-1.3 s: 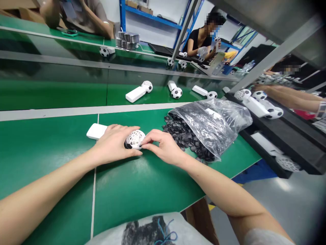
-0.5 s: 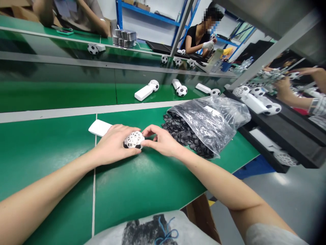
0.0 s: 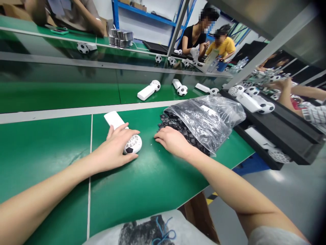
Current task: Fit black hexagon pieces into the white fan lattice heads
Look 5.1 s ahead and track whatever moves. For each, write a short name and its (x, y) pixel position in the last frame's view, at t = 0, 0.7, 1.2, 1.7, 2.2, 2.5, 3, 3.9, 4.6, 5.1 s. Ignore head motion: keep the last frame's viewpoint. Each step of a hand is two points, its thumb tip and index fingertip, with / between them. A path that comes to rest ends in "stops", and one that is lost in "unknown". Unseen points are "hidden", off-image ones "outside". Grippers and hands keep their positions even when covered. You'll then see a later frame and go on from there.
white soccer-ball handheld fan: (124, 133) (127, 132) (127, 132) (127, 131) (129, 131) (127, 130) (131, 133) (133, 131) (135, 133) (104, 90)
black hexagon piece: hidden (144, 143) (140, 145) (135, 146) (135, 146) (125, 145) hidden hidden hidden hidden
left hand: (135, 154)/(138, 134) (136, 156)/(141, 138) (135, 156)/(141, 140) (138, 150)/(140, 140) (138, 153)/(140, 140) (128, 149)/(129, 131) (123, 148)/(130, 135) (128, 147)/(128, 135) (124, 150)/(130, 133) (104, 110)/(101, 94)
right hand: (156, 139)/(154, 139) (145, 143)/(144, 144) (143, 144)/(140, 146) (136, 146)/(139, 144) (148, 148)/(147, 144) (148, 148)/(145, 147) (133, 145)/(131, 145) (129, 143)/(128, 145) (158, 139)/(158, 135) unknown

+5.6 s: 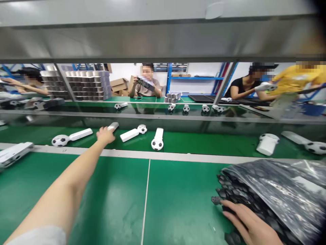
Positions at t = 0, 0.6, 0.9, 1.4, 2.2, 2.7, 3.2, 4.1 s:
white soccer-ball handheld fan: (109, 130) (138, 169) (170, 199) (175, 210) (177, 210) (181, 208) (176, 193) (176, 191)
black hexagon piece: hidden (221, 208) (222, 208) (201, 208) hidden hidden (179, 205) (177, 204)
left hand: (121, 133)/(119, 130) (137, 185)/(145, 167) (191, 217)/(180, 186) (185, 213)/(188, 183) (193, 215)/(189, 185) (193, 216)/(190, 189) (173, 195)/(193, 187) (194, 221)/(192, 192)

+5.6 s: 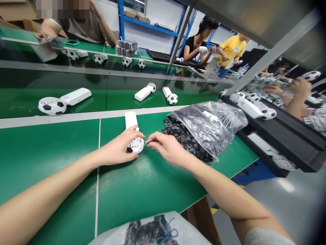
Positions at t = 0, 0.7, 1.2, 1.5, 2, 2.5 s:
white soccer-ball handheld fan: (133, 133) (134, 131) (134, 132) (137, 133) (137, 133) (140, 137)
black hexagon piece: (148, 142) (141, 147) (135, 147) (128, 148) hidden hidden
left hand: (137, 154)/(145, 139) (140, 150)/(144, 142) (138, 153)/(138, 134) (129, 151)/(139, 135) (133, 150)/(138, 134) (130, 151)/(139, 137)
right hand: (150, 144)/(147, 145) (140, 147)/(146, 142) (163, 135)/(162, 134) (165, 140)/(163, 141) (167, 144)/(165, 146) (140, 147)/(139, 150)

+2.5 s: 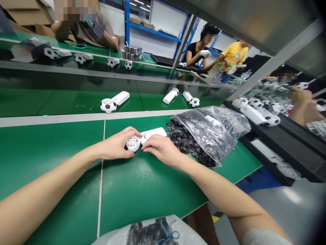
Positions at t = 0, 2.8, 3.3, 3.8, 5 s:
white soccer-ball handheld fan: (144, 139) (186, 104) stops
right hand: (144, 149)/(143, 152) (164, 144)/(164, 141) unknown

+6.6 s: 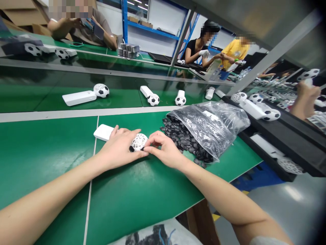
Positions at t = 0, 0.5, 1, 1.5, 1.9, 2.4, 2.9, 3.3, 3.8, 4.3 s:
white soccer-ball handheld fan: (123, 137) (123, 138) (130, 138) (132, 138) (132, 138) (133, 139) (132, 138) (133, 137) (136, 138) (136, 141)
black hexagon piece: hidden hidden hidden hidden (148, 149) (142, 154) (138, 154) (138, 154) (138, 156) (122, 152)
left hand: (148, 153)/(141, 132) (147, 152)/(144, 137) (144, 159)/(143, 140) (135, 161)/(145, 143) (135, 161)/(144, 143) (133, 163)/(144, 145) (140, 159)/(144, 145) (141, 157)/(143, 144) (139, 163)/(143, 146) (121, 156)/(139, 138)
right hand: (145, 149)/(146, 149) (141, 149)/(146, 141) (159, 142)/(158, 141) (161, 141)/(159, 143) (151, 149)/(147, 150) (147, 154)/(141, 156) (139, 157)/(142, 148) (138, 154)/(142, 145) (164, 142)/(163, 140) (158, 143)/(153, 140)

